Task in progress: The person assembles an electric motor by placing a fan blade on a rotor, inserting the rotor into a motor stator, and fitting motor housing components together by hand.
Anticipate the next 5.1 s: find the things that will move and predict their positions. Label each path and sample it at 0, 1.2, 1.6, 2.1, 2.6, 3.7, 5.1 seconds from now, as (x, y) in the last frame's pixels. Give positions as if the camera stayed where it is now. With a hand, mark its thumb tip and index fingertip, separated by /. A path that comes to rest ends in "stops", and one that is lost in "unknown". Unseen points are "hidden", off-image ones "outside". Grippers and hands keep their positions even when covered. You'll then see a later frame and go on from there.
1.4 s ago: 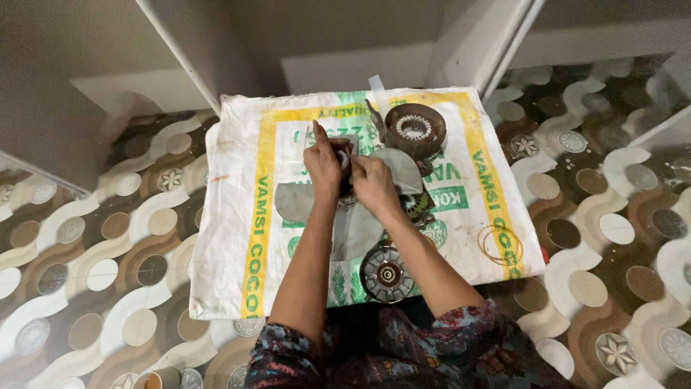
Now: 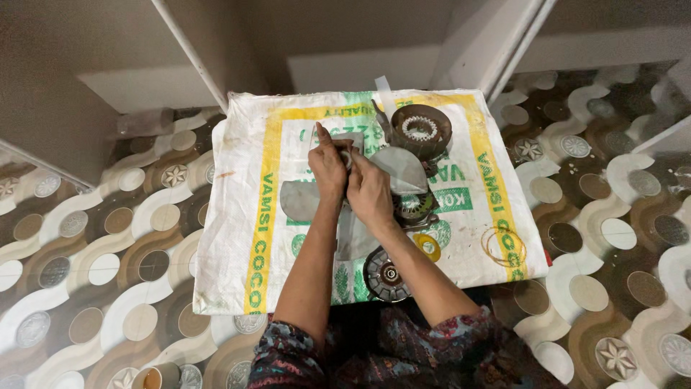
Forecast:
left hand: (319, 128)/(351, 148) (311, 136)/(351, 147) (314, 136)/(351, 147) (290, 140)/(338, 153) (300, 161)/(337, 148) (353, 139)/(353, 139) (350, 141)/(354, 143)
right hand: (356, 172)/(351, 154) (357, 180)/(354, 166) (359, 180)/(354, 172) (365, 176)/(358, 172) (368, 170)/(361, 154) (362, 169)/(357, 159) (358, 184)/(357, 174)

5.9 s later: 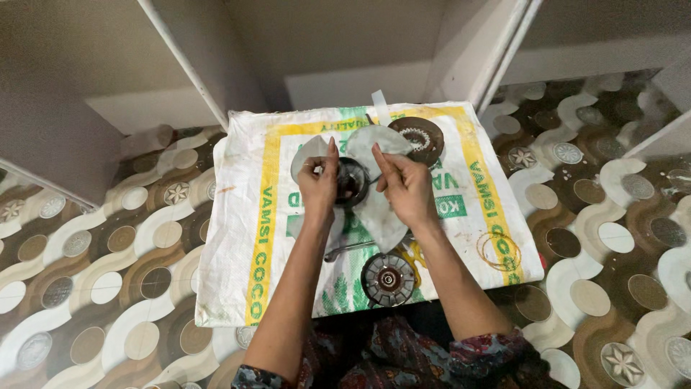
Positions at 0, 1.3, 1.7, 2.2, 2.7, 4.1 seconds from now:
left hand: (332, 145)/(335, 163) (327, 152)/(349, 156) (323, 150)/(347, 156) (320, 148)/(347, 154) (356, 174)/(347, 149) (348, 193)/(343, 152)
right hand: (377, 161)/(369, 159) (360, 178)/(357, 163) (356, 180)/(353, 165) (353, 187)/(351, 167) (357, 190)/(356, 181) (360, 182)/(353, 164)

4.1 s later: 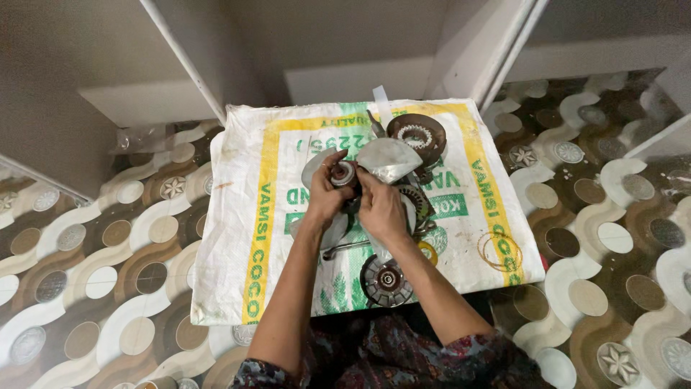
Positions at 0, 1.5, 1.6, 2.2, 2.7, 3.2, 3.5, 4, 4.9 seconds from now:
left hand: (352, 193)/(346, 153) (351, 189)/(347, 158) (351, 191)/(348, 158) (336, 165)/(348, 152) (322, 157)/(349, 156) (325, 156)/(349, 156) (322, 158)/(349, 158) (327, 156)/(349, 155) (357, 197)/(352, 161)
right hand: (364, 184)/(356, 164) (363, 195)/(356, 171) (364, 199)/(358, 174) (359, 199)/(357, 166) (352, 202)/(354, 173) (343, 215)/(350, 178) (350, 200)/(356, 168) (359, 192)/(346, 159) (364, 184)/(346, 170)

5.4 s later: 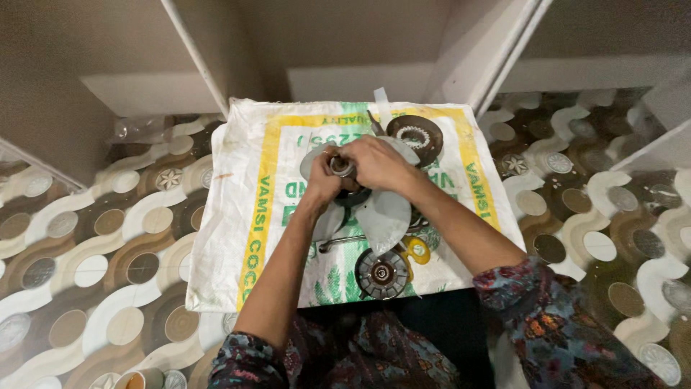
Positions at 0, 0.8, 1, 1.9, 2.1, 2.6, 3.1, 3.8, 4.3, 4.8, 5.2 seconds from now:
grey fan blade with rotor: (350, 180) (336, 161) (333, 154) (331, 156) (330, 156) (329, 153) (332, 159) (341, 158) (343, 160) (348, 152) (343, 152)
left hand: (357, 186)/(350, 157) (348, 167)/(342, 101) (348, 165)/(334, 100) (351, 169)/(327, 105) (353, 173)/(334, 109) (361, 158)/(336, 109) (346, 179)/(338, 119) (318, 107)/(298, 116) (349, 150)/(331, 124) (350, 158)/(335, 141) (342, 156)/(328, 135)
right hand: (362, 166)/(344, 158) (366, 159)/(367, 151) (372, 152)/(375, 132) (375, 153)/(362, 146) (381, 157)/(369, 152) (377, 149)/(375, 153) (358, 176)/(359, 148) (347, 181)/(366, 146) (365, 186)/(375, 148) (378, 181)/(381, 149) (372, 204)/(389, 162)

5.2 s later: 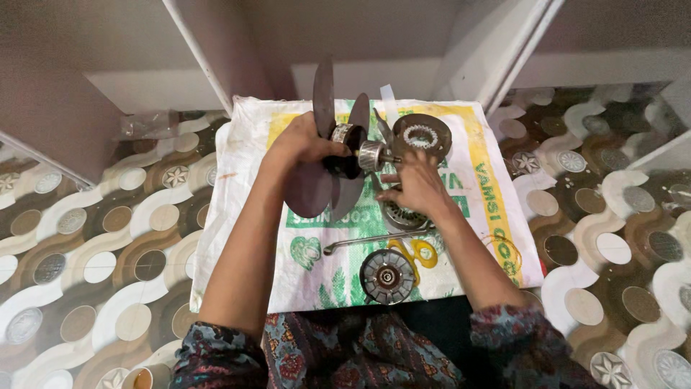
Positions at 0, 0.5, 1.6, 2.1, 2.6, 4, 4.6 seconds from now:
grey fan blade with rotor: (344, 151) (343, 152) (343, 162) (340, 163) (338, 165) (345, 196) (345, 198)
slotted metal motor stator: (404, 211) (396, 205) (394, 150) (375, 157) (367, 160) (338, 177) (343, 172)
left hand: (344, 155)/(329, 134) (343, 128)/(329, 138) (336, 136)/(329, 136) (332, 138)/(328, 135) (339, 139)/(333, 132) (297, 139)/(279, 154) (353, 205)/(328, 150)
right hand: (374, 205)/(392, 161) (403, 242)/(374, 196) (386, 191)/(400, 129) (378, 193)/(374, 142) (366, 198)/(368, 139) (337, 206)/(326, 141) (355, 206)/(344, 150)

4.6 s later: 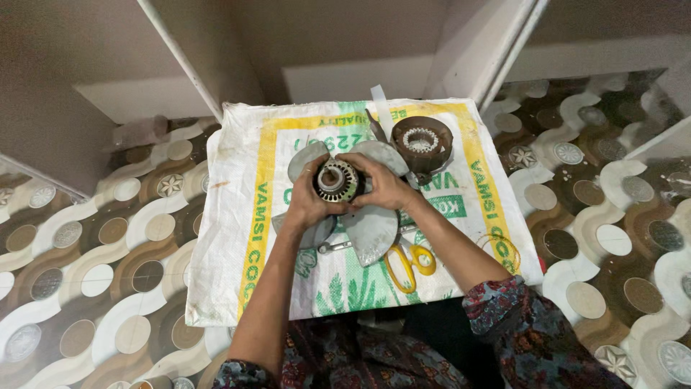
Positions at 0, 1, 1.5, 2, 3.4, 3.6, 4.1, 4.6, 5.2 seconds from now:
left hand: (351, 210)/(325, 156) (361, 211)/(319, 151) (358, 211)/(329, 153) (360, 208)/(315, 155) (357, 216)/(314, 153) (358, 214)/(312, 149) (362, 217)/(331, 150) (365, 207)/(323, 159) (369, 211)/(327, 153)
right hand: (354, 211)/(340, 155) (346, 214)/(344, 161) (339, 213)/(346, 160) (338, 195)/(339, 167) (339, 206)/(331, 169) (338, 203)/(336, 168) (338, 198)/(341, 166) (339, 192)/(344, 168) (340, 199)/(344, 153)

